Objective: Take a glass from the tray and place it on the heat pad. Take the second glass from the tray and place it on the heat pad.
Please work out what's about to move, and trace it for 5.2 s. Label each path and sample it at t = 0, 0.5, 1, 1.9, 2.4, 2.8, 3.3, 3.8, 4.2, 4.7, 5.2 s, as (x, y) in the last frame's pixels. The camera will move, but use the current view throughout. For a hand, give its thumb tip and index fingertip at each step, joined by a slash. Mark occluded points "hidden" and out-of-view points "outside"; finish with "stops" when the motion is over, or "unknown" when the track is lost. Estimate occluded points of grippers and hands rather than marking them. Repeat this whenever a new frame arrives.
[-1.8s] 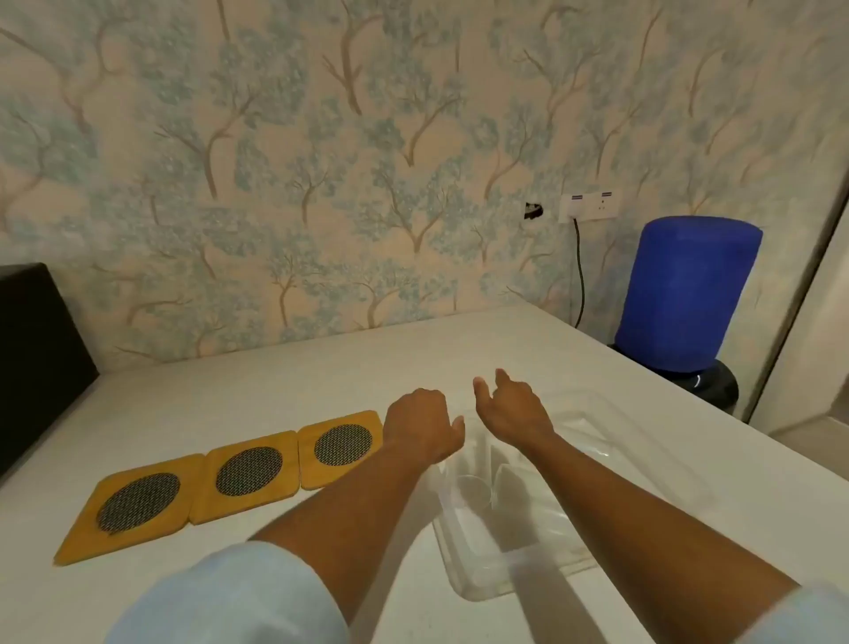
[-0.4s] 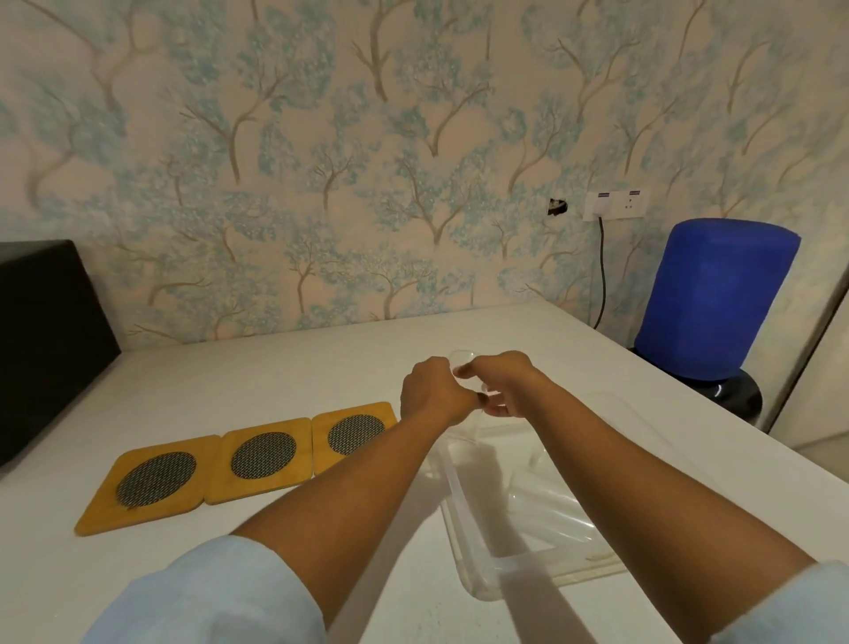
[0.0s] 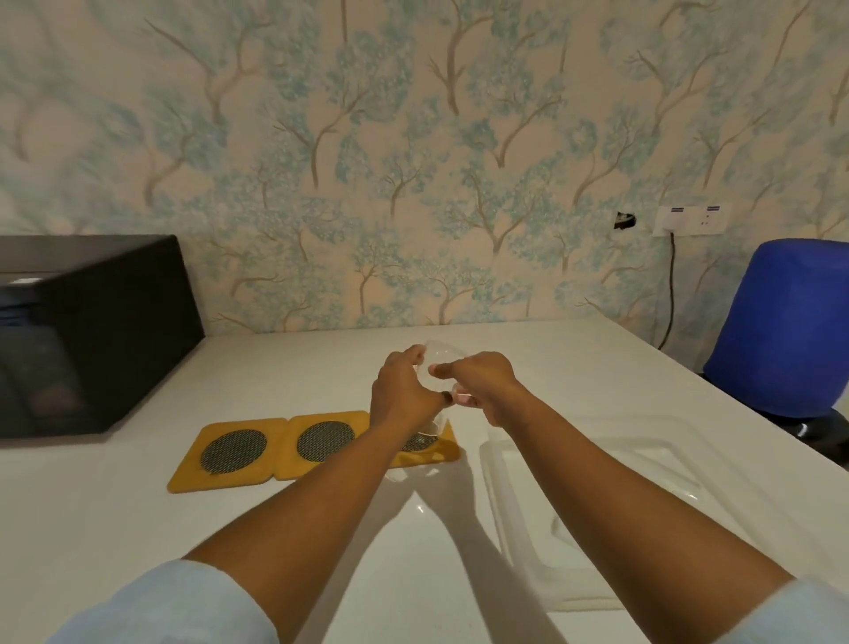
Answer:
clear drinking glass: (435, 389) (320, 406) (249, 411) (226, 421) stops
clear drinking glass: (568, 530) (568, 530) (568, 530) (568, 530) (568, 530) (568, 530) (568, 530) (568, 530) (609, 536) (537, 429) (440, 410)
left hand: (461, 393)/(424, 347) (339, 413)/(306, 371) (264, 424)/(230, 383) (234, 429)/(199, 397) (245, 390)/(213, 362) (321, 393)/(308, 363) (456, 420)/(457, 406) (555, 450)/(556, 449) (584, 487)/(557, 508) (537, 391)/(523, 415) (450, 367)/(427, 362)
right hand: (427, 371)/(448, 372) (311, 391)/(330, 384) (238, 406)/(264, 388) (216, 422)/(242, 395) (257, 399)/(280, 381) (334, 383)/(352, 371) (483, 429)/(502, 427) (561, 492)/(591, 467) (593, 550)/(601, 503) (516, 444)/(544, 406) (421, 407)/(446, 387)

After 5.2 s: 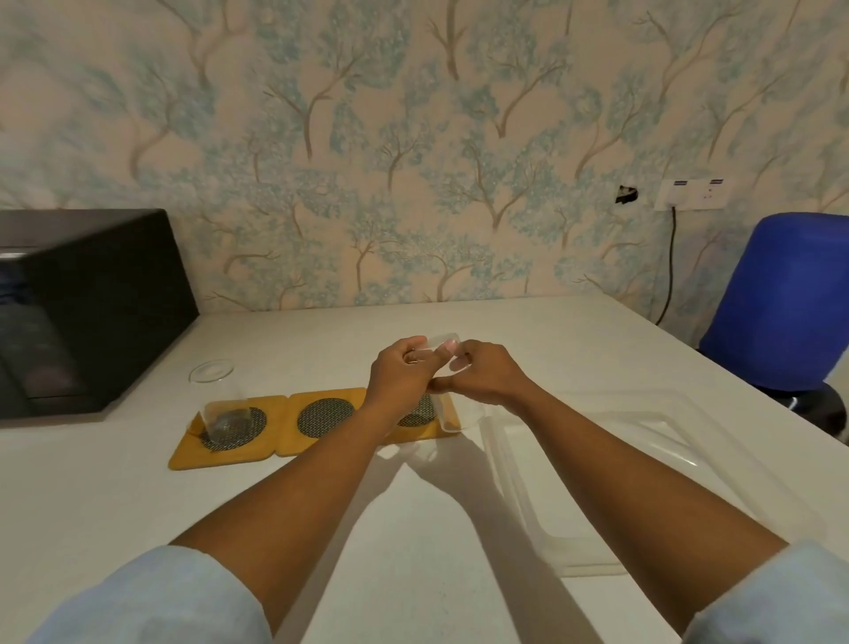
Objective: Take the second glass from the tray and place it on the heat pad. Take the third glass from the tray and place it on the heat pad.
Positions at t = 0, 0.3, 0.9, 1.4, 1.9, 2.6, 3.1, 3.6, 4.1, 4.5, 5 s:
clear drinking glass: (444, 384) (397, 376) (325, 387) (323, 382) (319, 387) (325, 391) stops
clear drinking glass: (657, 447) (657, 447) (657, 447) (657, 447) (657, 447) (657, 447) (657, 447) (657, 447) (621, 439) (584, 393) (500, 361)
left hand: (454, 342)/(429, 337) (414, 350)/(384, 330) (350, 375)/(314, 353) (342, 368)/(307, 345) (336, 368)/(299, 348) (402, 341)/(392, 317) (523, 364)/(514, 339) (604, 418)/(579, 398) (628, 440)/(620, 437) (584, 382)/(559, 387) (504, 341)/(478, 342)
right hand: (424, 382)/(448, 362) (378, 381)/(396, 364) (321, 403)/(341, 380) (318, 391)/(337, 374) (330, 401)/(338, 383) (403, 370)/(424, 347) (525, 376)/(543, 364) (611, 426)/(628, 400) (635, 457)/(640, 428) (574, 417)/(602, 394) (484, 366)/(514, 348)

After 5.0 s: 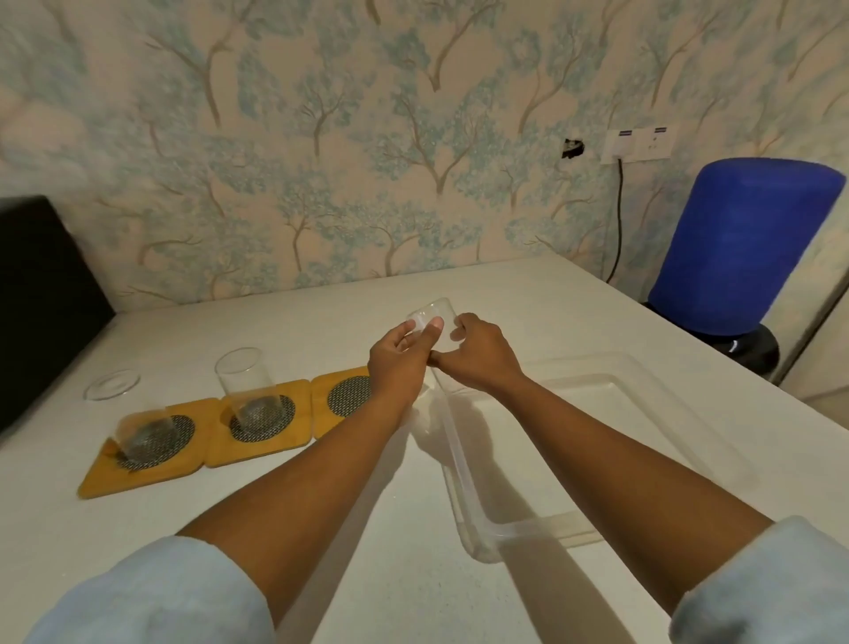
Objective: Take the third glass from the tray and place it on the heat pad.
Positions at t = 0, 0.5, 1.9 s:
clear drinking glass: (440, 341) (351, 370) (349, 370)
left hand: (440, 321)/(417, 323) (359, 359)/(324, 344) (344, 357)/(313, 341)
right hand: (421, 349)/(455, 326) (338, 381)/(366, 351) (333, 372)/(367, 344)

